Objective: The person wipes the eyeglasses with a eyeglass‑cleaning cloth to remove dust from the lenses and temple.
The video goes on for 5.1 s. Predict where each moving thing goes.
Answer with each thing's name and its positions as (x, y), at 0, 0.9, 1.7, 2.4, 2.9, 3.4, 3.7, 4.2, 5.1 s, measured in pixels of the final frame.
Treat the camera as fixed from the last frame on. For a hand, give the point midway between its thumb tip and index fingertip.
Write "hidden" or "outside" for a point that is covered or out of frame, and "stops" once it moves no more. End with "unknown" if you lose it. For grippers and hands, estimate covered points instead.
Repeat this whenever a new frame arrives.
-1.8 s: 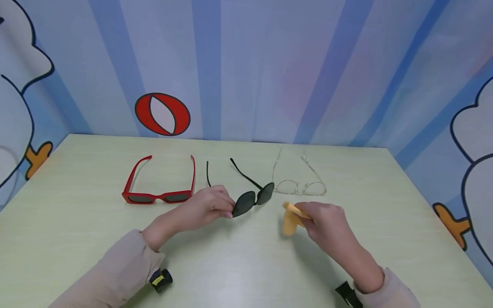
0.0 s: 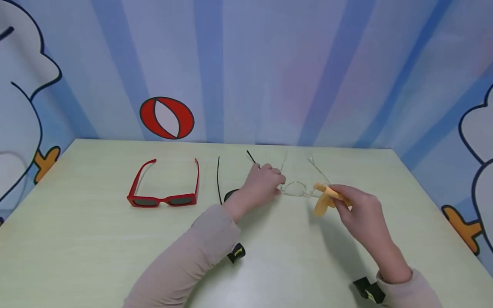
gold wire-frame eyeglasses: (307, 187) (302, 190) (313, 198) (309, 205) (304, 216) (293, 225) (295, 230) (291, 226) (294, 235)
orange cleaning cloth: (325, 199) (326, 196) (310, 178) (306, 180) (301, 195) (286, 200) (284, 203) (284, 217) (291, 195)
left hand: (277, 185) (293, 194) (303, 183) (287, 187) (275, 184) (272, 182) (278, 186) (276, 188) (276, 192)
right hand: (322, 191) (324, 186) (305, 190) (301, 191) (300, 204) (285, 211) (284, 215) (282, 225) (290, 206)

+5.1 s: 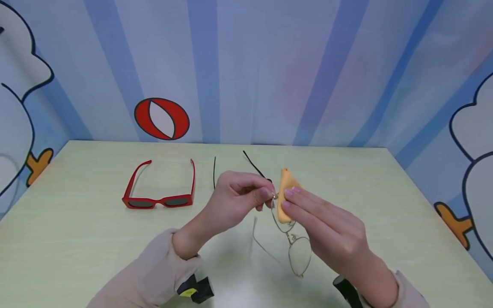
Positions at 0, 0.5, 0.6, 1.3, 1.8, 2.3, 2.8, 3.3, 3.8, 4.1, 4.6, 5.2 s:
gold wire-frame eyeglasses: (290, 234) (280, 230) (284, 235) (279, 225) (288, 230) (280, 222) (278, 217) (264, 205) (266, 204) (259, 201) (266, 202) (258, 207)
orange cleaning cloth: (287, 195) (285, 213) (280, 216) (288, 206) (287, 191) (286, 205) (276, 213) (285, 231) (269, 224) (272, 242) (281, 212) (271, 238)
left hand: (271, 192) (266, 186) (271, 189) (262, 179) (271, 187) (262, 178) (260, 174) (243, 160) (247, 159) (241, 157) (247, 161) (244, 159)
right hand: (285, 206) (283, 224) (280, 225) (285, 218) (286, 202) (283, 217) (274, 223) (280, 240) (267, 237) (272, 249) (279, 222) (270, 249)

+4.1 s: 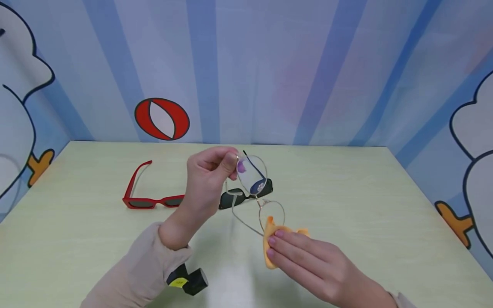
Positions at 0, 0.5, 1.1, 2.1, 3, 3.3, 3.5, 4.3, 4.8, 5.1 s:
gold wire-frame eyeglasses: (259, 200) (265, 201) (257, 206) (258, 207) (268, 234) (266, 235) (267, 232) (279, 188) (256, 183) (244, 178)
orange cleaning cloth: (272, 241) (280, 211) (271, 237) (268, 244) (285, 210) (284, 217) (285, 217) (296, 196) (273, 209) (268, 201)
left hand: (240, 157) (246, 161) (243, 158) (246, 161) (262, 185) (264, 184) (265, 180) (274, 190) (261, 180) (252, 175)
right hand: (271, 248) (278, 221) (269, 248) (269, 251) (275, 190) (274, 198) (275, 197) (290, 178) (273, 213) unknown

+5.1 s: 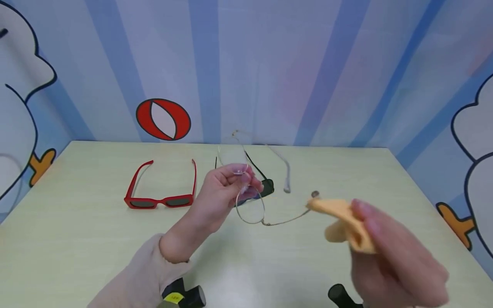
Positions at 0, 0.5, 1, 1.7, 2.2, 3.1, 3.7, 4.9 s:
gold wire-frame eyeglasses: (246, 178) (262, 221) (259, 215) (259, 219) (259, 224) (259, 223) (261, 225) (256, 200)
orange cleaning cloth: (270, 201) (262, 190) (266, 180) (260, 192) (267, 189) (264, 188) (263, 201) (251, 238)
left hand: (254, 176) (275, 216) (269, 212) (265, 216) (270, 222) (271, 223) (269, 223) (266, 196)

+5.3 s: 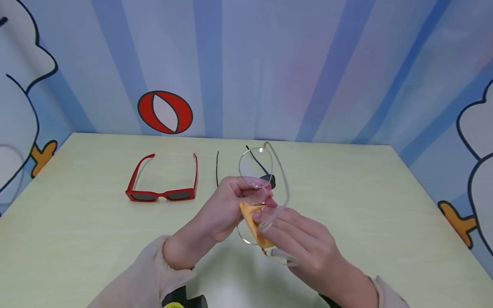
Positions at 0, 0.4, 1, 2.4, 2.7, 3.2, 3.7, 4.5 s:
gold wire-frame eyeglasses: (257, 196) (257, 195) (259, 197) (255, 190) (248, 190) (245, 189) (240, 185) (249, 200)
orange cleaning cloth: (255, 224) (254, 235) (255, 231) (278, 253) (283, 260) (289, 263) (299, 262) (340, 181)
left hand: (271, 190) (270, 187) (272, 189) (266, 184) (260, 185) (257, 185) (250, 181) (260, 196)
right hand: (259, 227) (263, 239) (259, 236) (271, 239) (275, 244) (282, 245) (292, 244) (329, 180)

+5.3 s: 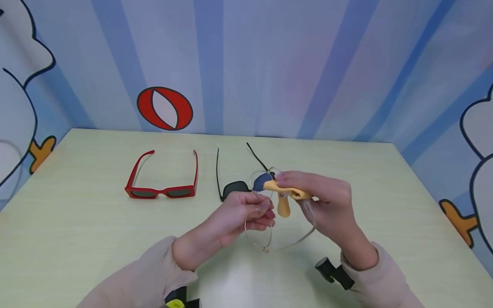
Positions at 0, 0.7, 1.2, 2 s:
orange cleaning cloth: (285, 194) (295, 194) (333, 171) (359, 178)
right hand: (284, 181) (292, 182) (324, 161) (353, 164)

